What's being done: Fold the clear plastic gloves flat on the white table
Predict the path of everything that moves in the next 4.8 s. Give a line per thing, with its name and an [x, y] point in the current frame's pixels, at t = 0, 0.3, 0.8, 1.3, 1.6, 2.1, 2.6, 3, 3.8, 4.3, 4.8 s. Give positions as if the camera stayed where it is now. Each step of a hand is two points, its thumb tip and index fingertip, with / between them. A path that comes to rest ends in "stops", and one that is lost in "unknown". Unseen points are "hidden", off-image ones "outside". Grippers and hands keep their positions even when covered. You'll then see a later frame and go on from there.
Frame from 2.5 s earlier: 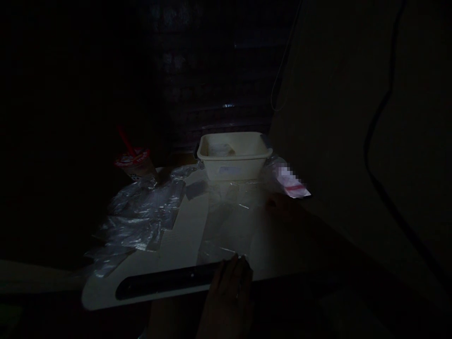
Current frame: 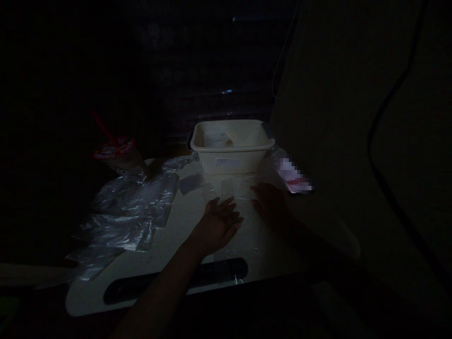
clear plastic glove: [238, 229] [238, 229] [238, 229] [236, 243] [237, 246] [235, 242] [235, 247] [233, 235] [232, 229] [231, 232] [234, 230]
left hand: [239, 226]/[243, 218] [215, 234]/[227, 214] [196, 279]/[205, 249] [216, 275]/[230, 259] [216, 270]/[228, 255] [210, 266]/[219, 252] [209, 260]/[218, 248] [206, 241]/[214, 232] [209, 230]/[205, 217] [204, 236]/[204, 217] [219, 241]/[218, 219]
right hand: [254, 200]/[251, 189] [256, 229]/[246, 215] [256, 281]/[249, 271] [263, 287]/[253, 268] [266, 258]/[254, 246] [263, 247]/[254, 245] [263, 241]/[256, 243] [257, 232]/[252, 233] [258, 230]/[251, 218] [260, 230]/[252, 219] [260, 230]/[253, 222]

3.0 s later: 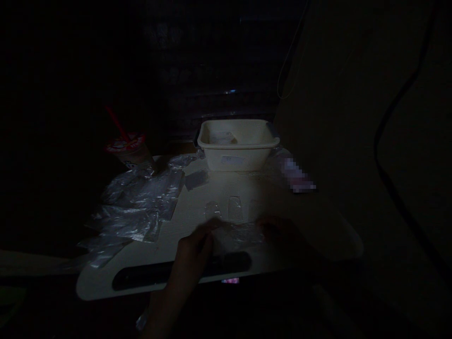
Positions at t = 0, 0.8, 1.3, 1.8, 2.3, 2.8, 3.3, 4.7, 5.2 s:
clear plastic glove: [237, 229] [236, 223] [236, 224] [239, 222] [243, 218] stops
left hand: [211, 234]/[218, 226] [213, 224]/[210, 211] [209, 229]/[209, 211] [223, 235]/[222, 214] [226, 239]/[225, 214] [225, 237]/[225, 214] [221, 241]/[226, 215] unknown
right hand: [261, 228]/[255, 229] [262, 226]/[255, 214] [263, 226]/[256, 216] [263, 226]/[256, 219] [277, 227]/[269, 215] [274, 218]/[266, 208] [216, 244]/[215, 214] [249, 225]/[247, 205] [251, 224]/[249, 204]

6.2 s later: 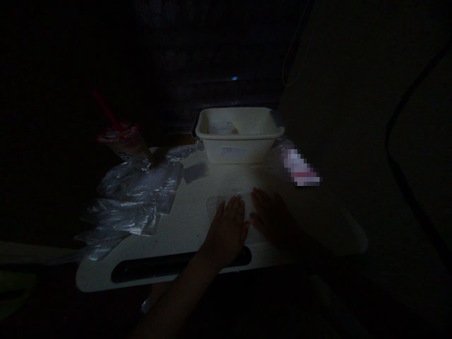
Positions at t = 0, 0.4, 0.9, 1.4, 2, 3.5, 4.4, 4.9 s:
left hand: [249, 224]/[245, 204] [244, 223]/[235, 200] unknown

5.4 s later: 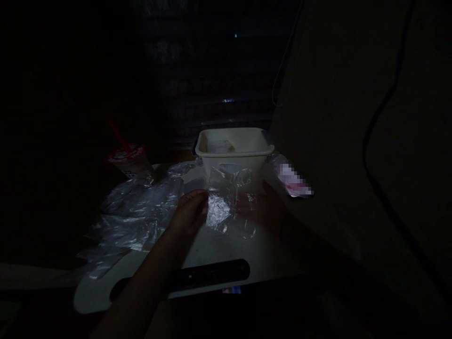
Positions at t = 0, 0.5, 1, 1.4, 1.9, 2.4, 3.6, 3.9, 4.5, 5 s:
clear plastic glove: [232, 201] [229, 210] [228, 206] [228, 204] [228, 202] [229, 208] [222, 209] stops
right hand: [260, 184]/[239, 195] [245, 199]/[239, 200] [244, 198]/[239, 200] [244, 199]/[238, 198] [246, 197]/[239, 194] [246, 198]/[245, 203] [228, 210]/[223, 195] [217, 221]/[220, 198] stops

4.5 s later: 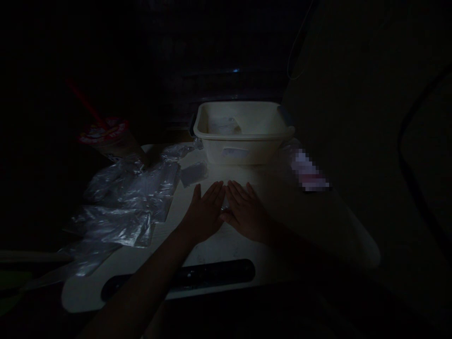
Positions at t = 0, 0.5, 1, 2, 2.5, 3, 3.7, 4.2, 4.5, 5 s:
clear plastic glove: [225, 203] [225, 203] [225, 203] [225, 203] [241, 201] [240, 201] [231, 220] [227, 201] [230, 204] [229, 195]
left hand: [225, 213]/[226, 190] [224, 212]/[226, 190] [227, 210]/[227, 189] [228, 209]/[227, 188] [231, 214]/[232, 191] [232, 215]/[232, 191] [229, 209]/[234, 210] [224, 194]/[224, 189] [230, 202]/[233, 201] [225, 194]/[225, 196]
right hand: [220, 215]/[224, 190] [221, 215]/[224, 190] [228, 209]/[234, 186] [243, 194]/[253, 179] [249, 192]/[247, 189] [249, 191]/[248, 190] [239, 201]/[233, 187] [238, 192]/[235, 181] [236, 198]/[233, 181] [233, 199]/[236, 202]

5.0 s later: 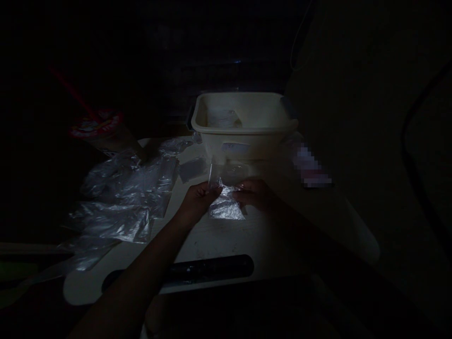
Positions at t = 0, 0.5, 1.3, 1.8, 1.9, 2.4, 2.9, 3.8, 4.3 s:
left hand: [224, 190]/[225, 191] [225, 192]/[226, 191] [221, 191]/[223, 190] [215, 196]/[220, 191] [212, 193]/[220, 190] [226, 209]/[228, 186] [226, 213]/[226, 189] unknown
right hand: [233, 195]/[235, 198] [235, 191]/[240, 198] [237, 189]/[242, 198] [242, 183]/[238, 184] [246, 180]/[240, 181] [221, 211]/[221, 184] [221, 215]/[223, 188] unknown

